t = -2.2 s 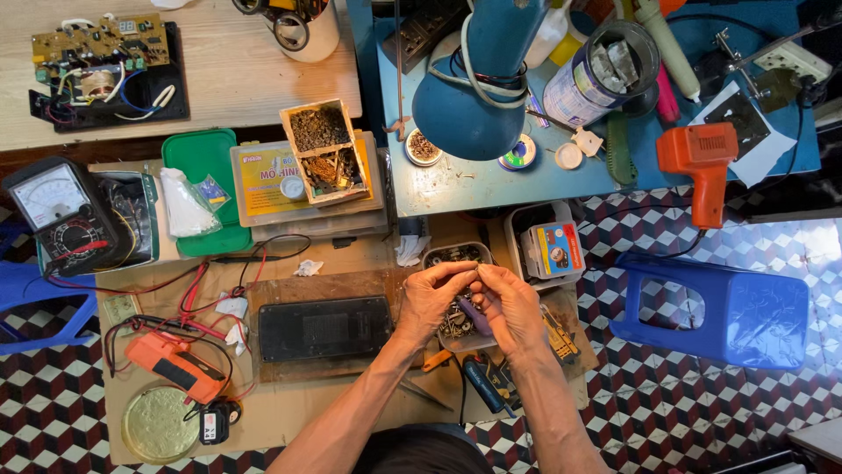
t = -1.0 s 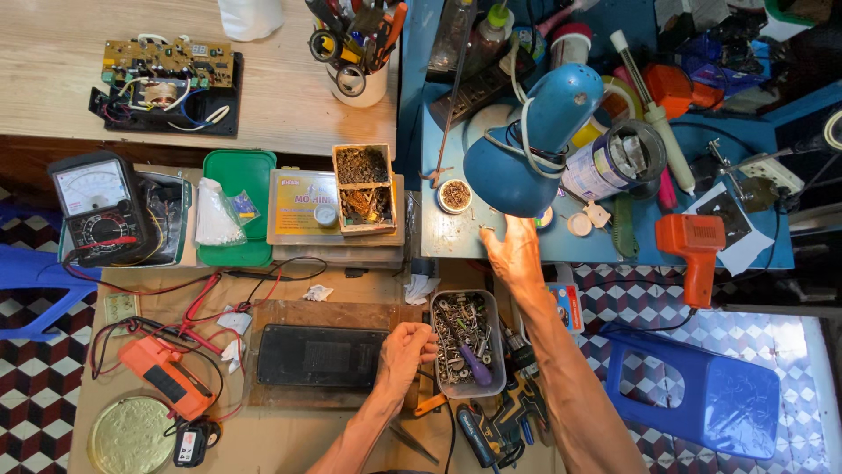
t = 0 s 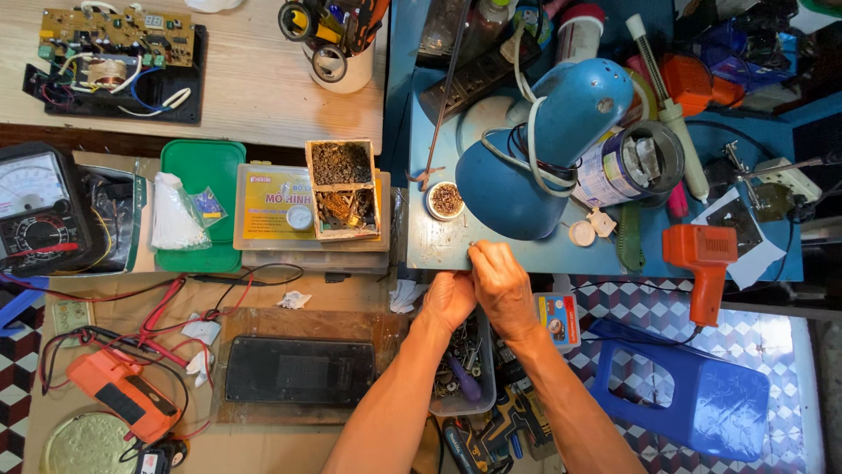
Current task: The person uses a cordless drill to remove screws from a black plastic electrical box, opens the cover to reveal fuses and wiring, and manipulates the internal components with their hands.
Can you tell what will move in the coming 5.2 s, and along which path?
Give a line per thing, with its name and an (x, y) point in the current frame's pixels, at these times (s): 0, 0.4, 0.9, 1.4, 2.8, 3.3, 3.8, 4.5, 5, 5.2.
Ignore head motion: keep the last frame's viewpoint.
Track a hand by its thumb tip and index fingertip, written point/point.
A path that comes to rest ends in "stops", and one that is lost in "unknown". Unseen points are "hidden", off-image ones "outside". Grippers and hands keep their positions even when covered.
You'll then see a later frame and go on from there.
left hand: (457, 251)/(469, 246) (456, 265)/(475, 260) (459, 340)/(456, 335) (389, 383)/(389, 372) outside outside outside outside outside outside
right hand: (478, 267)/(472, 251) (465, 303)/(464, 289) (470, 223)/(482, 216) (469, 296)/(468, 281) outside outside outside outside outside outside

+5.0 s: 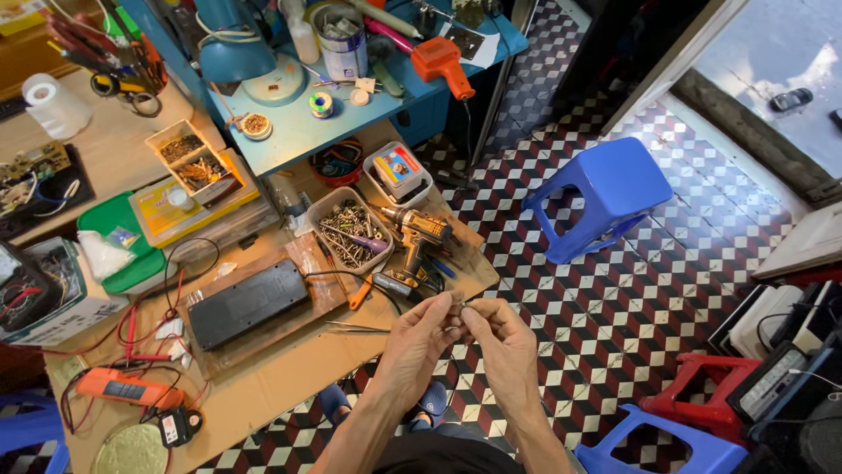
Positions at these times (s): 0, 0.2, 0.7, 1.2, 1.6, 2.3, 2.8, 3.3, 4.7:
tiny metal screw: (462, 303) (458, 305) (461, 311) (430, 297) (388, 317) hidden hidden hidden (342, 276)
left hand: (441, 299)/(458, 297) (442, 300)/(459, 299) (449, 307)/(460, 306) (382, 295)/(413, 288) (346, 296)/(389, 280) (256, 284)/(291, 264) (220, 266)/(281, 248) (278, 285)/(283, 275) (327, 266)/(341, 263)
right hand: (471, 313)/(464, 312) (467, 315)/(461, 312) (463, 319)/(458, 317) (434, 302)/(431, 300) (393, 326)/(392, 316) (319, 297)/(317, 294) (314, 264)/(285, 258) (307, 254)/(292, 252) (346, 287)/(348, 282)

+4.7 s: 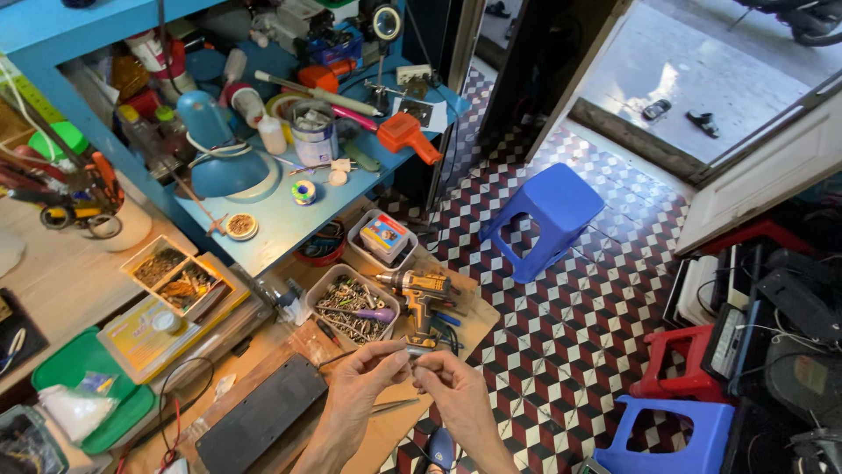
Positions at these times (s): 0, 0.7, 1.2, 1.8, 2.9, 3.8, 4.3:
tiny metal screw: (410, 361) (442, 351) (448, 348) (438, 354) (424, 340) stops
left hand: (398, 356)/(405, 348) (428, 352)/(430, 338) (433, 351)/(431, 329) (423, 358)/(425, 346) (408, 350)/(415, 342) stops
right hand: (418, 372)/(415, 365) (447, 360)/(445, 351) (457, 351)/(453, 345) (451, 356)/(447, 349) (439, 341)/(433, 336) stops

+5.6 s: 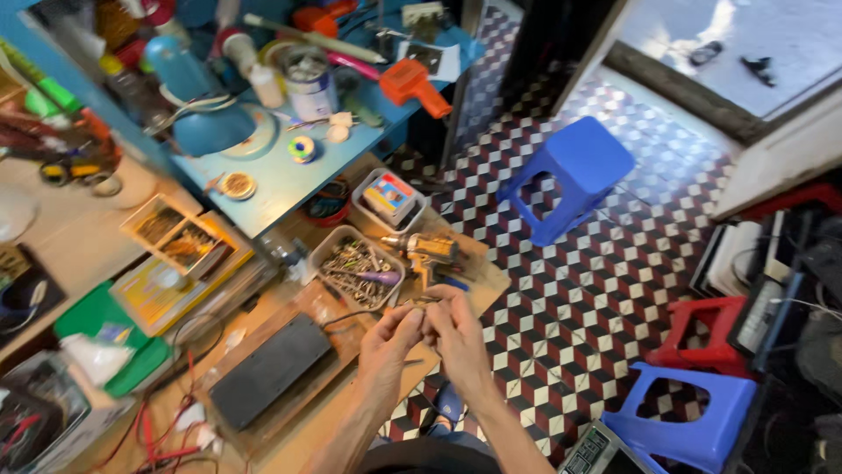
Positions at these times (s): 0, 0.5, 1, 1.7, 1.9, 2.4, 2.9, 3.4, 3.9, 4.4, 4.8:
tiny metal screw: (425, 305) (411, 314) (409, 317) (403, 322) (394, 329) (353, 348) (298, 391) hidden hidden hidden hidden
left hand: (411, 316)/(420, 310) (400, 319)/(411, 306) (397, 325)/(410, 309) (392, 334)/(403, 318) (385, 341)/(395, 324) (341, 363)/(356, 355) (285, 406)/(302, 397) (281, 415)/(288, 397) (250, 455)/(267, 450) (298, 415)/(259, 406) (300, 414)/(261, 403)
right hand: (433, 309)/(426, 295) (421, 315)/(416, 297) (419, 317)/(410, 304) (411, 323)/(400, 312) (398, 330)/(390, 317) (359, 348)/(355, 337) (299, 395)/(299, 378) (341, 343)/(340, 339) (369, 283)/(375, 285) (374, 325)/(374, 315) (392, 311)/(400, 319)

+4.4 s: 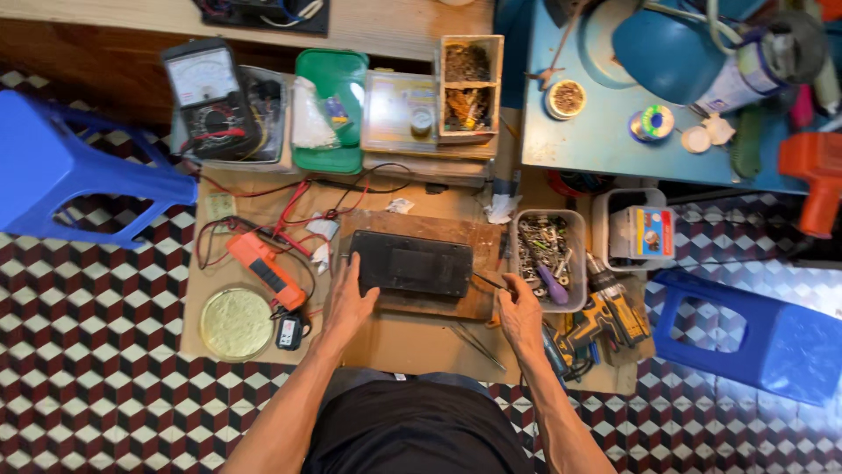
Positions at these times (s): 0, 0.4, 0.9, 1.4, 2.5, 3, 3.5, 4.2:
blue desk lamp: (674, 46) (674, 46) (674, 46) (674, 46) (674, 46) (674, 46) (681, 51) (653, 63)
small round white tin of screws: (566, 99) (566, 99) (566, 99) (566, 99) (656, 119) hidden hidden hidden
left hand: (377, 289)/(353, 251) (380, 291)/(357, 250) (394, 289)/(370, 247) (398, 297)/(391, 256) (410, 304)/(397, 260) (404, 294)/(402, 263) (401, 297)/(399, 274) (391, 299)/(393, 271)
right hand: (503, 289)/(507, 276) (539, 303)/(532, 309) (618, 322)/(608, 321) (612, 197)/(616, 187) (632, 120)/(671, 106) (660, 45)/(682, 46) (641, 20)/(660, 23) (631, 37)/(650, 34)

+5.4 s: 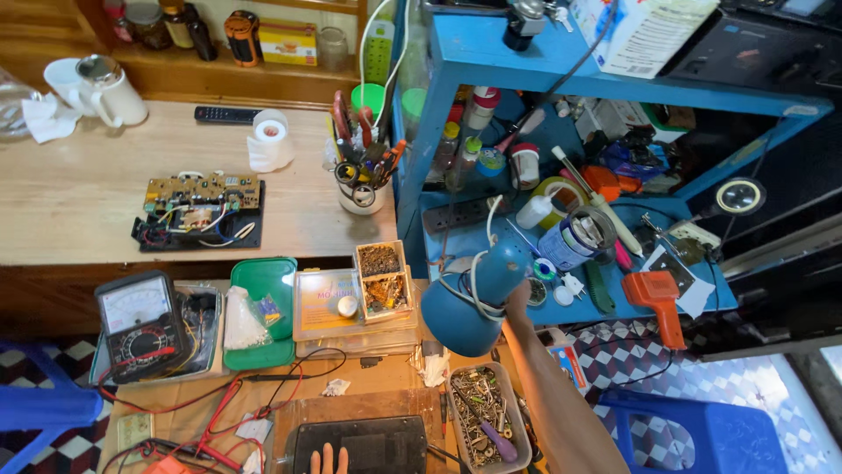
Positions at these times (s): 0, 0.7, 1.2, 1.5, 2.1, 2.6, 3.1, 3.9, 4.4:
yellow and black cordless drill: (541, 457) (541, 457) (541, 457) (542, 460) outside outside outside (440, 452) (440, 439)
left hand: (359, 456)/(351, 418) outside/(340, 423) outside/(350, 449) outside/(358, 452) outside/(368, 447) outside/(378, 429) outside/(378, 429) outside/(382, 428) outside/(382, 428)
right hand: (489, 271)/(500, 261) (579, 432)/(565, 438) outside (520, 458)/(526, 454) outside outside outside outside/(453, 455) (445, 467)/(455, 449)

